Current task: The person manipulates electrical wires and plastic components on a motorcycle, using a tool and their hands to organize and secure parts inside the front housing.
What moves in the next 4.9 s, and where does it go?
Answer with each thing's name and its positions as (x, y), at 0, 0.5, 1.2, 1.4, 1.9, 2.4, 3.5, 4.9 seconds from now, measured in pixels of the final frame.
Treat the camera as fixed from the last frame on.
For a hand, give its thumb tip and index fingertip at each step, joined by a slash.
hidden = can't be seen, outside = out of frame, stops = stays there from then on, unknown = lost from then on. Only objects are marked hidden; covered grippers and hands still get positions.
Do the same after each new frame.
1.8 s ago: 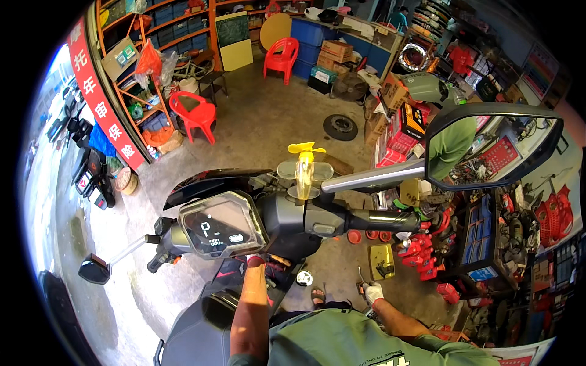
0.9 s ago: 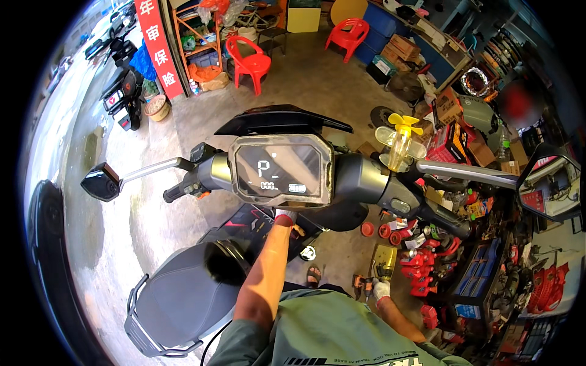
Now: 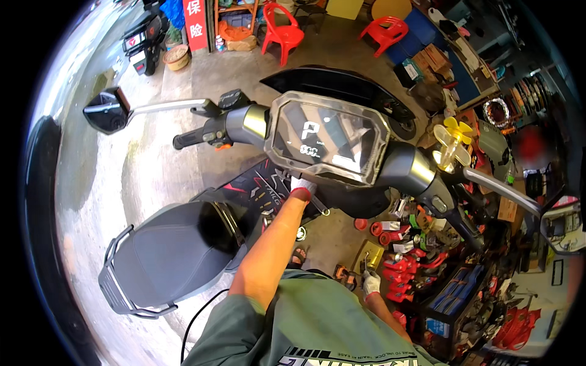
left hand: (314, 173)/(315, 173) (327, 170)/(320, 168) stops
right hand: (366, 269)/(364, 270) (375, 265)/(373, 265) (372, 261)/(370, 261) (372, 262)/(369, 262) (370, 261)/(367, 260) (369, 261)/(368, 259) (361, 255)/(359, 256) (363, 264)/(360, 264)

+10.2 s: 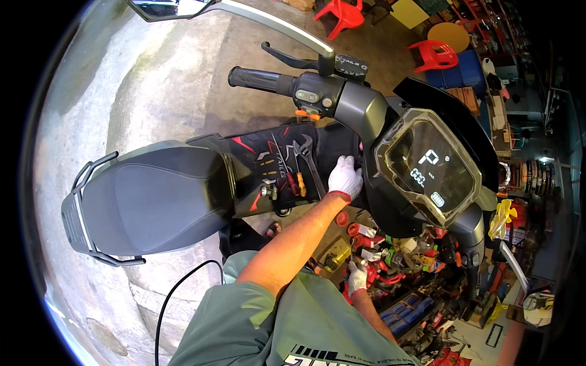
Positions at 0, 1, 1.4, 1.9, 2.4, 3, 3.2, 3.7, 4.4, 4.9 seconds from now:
bunch of keys with black fob: hidden hidden hidden hidden (352, 168) (350, 171) (350, 173) (347, 173) (340, 181) (346, 171)
left hand: (360, 170)/(355, 163) (361, 168)/(355, 165) (360, 167)/(354, 165) (361, 166)/(353, 165) (354, 170)/(351, 167) (352, 173)/(352, 171) (350, 172)/(351, 171) (340, 175)/(346, 169) (334, 176)/(340, 170) (340, 175)/(345, 169)

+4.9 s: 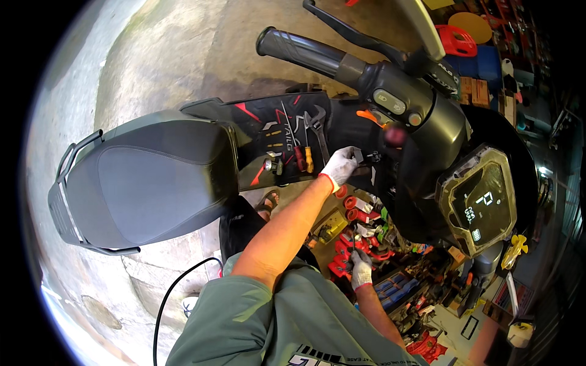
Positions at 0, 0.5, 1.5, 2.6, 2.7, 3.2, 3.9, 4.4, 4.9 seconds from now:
bunch of keys with black fob: (366, 158) (371, 162) (383, 163) (386, 164) (387, 164) (389, 165) (386, 164) stops
small metal hand tool: (354, 248) (356, 247) (352, 240) (357, 234) (358, 234) (361, 233) (387, 189) (386, 182) (385, 179)
left hand: (359, 162)/(365, 155) (363, 163)/(370, 157) (382, 166)/(378, 158) (384, 166)/(379, 160) (384, 166)/(379, 160) (386, 166)/(380, 160) (384, 169)/(381, 163) (383, 172)/(381, 166) (384, 168)/(377, 160)
right hand: (355, 251)/(351, 249) (356, 252)/(354, 250) (351, 245)/(348, 243) (356, 239)/(354, 235) (356, 238)/(354, 234) (359, 237)/(357, 233) (377, 198)/(387, 179) (378, 198)/(389, 173) (379, 195)/(389, 171)

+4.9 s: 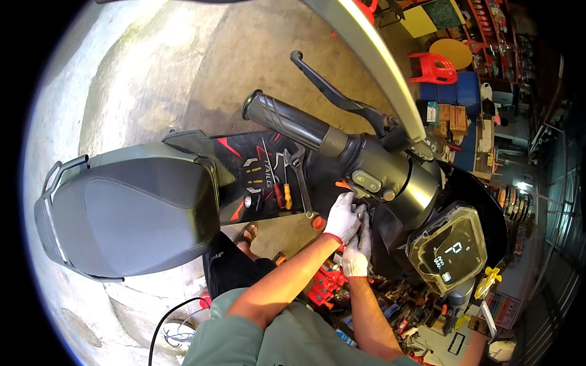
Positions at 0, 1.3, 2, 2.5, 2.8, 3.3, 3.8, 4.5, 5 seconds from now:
small metal hand tool: (362, 220) (345, 261) (345, 261) (342, 260) (342, 260) (341, 260) (341, 259) stops
left hand: (361, 209)/(354, 201) (363, 208)/(361, 195) (361, 207)/(359, 189) (362, 205)/(358, 197) (363, 206)/(357, 197) (361, 206)/(361, 191) (363, 206)/(361, 194) (364, 206)/(357, 199) (363, 205)/(358, 198)
right hand: (356, 235)/(366, 212) (340, 271)/(345, 258) (342, 270)/(343, 258) (338, 270)/(340, 257) (338, 270)/(340, 258) (336, 272)/(338, 258) (338, 267)/(339, 254) stops

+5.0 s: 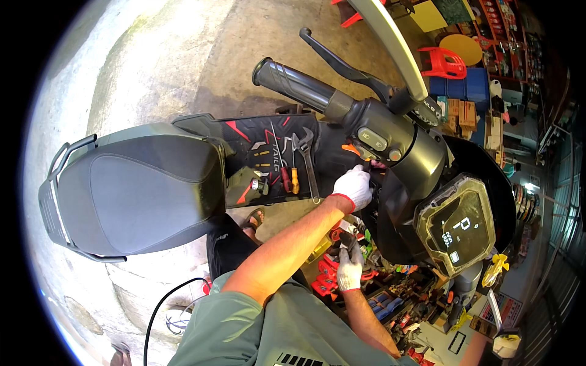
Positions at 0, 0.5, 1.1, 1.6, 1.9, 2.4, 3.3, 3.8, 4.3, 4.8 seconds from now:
small metal hand tool: (348, 240) (347, 239) (348, 240) (345, 240) (347, 239) (360, 234) (342, 254) (335, 250) (342, 247) (336, 254)
left hand: (370, 188)/(366, 182) (371, 188)/(365, 183) (372, 187)/(368, 179) (376, 196)/(366, 180) (370, 197)/(367, 178) (370, 193)/(365, 184) (361, 187)/(361, 182) (339, 174)/(344, 162) (308, 136)/(311, 126) (308, 129)/(311, 122)
right hand: (344, 248)/(345, 237) (344, 249)/(346, 237) (343, 250)/(345, 238) (340, 251)/(341, 237) (343, 248)/(343, 236) (353, 236)/(355, 222) (336, 256)/(336, 244) (329, 257)/(331, 246) (333, 255)/(335, 248) (328, 261)/(329, 254)

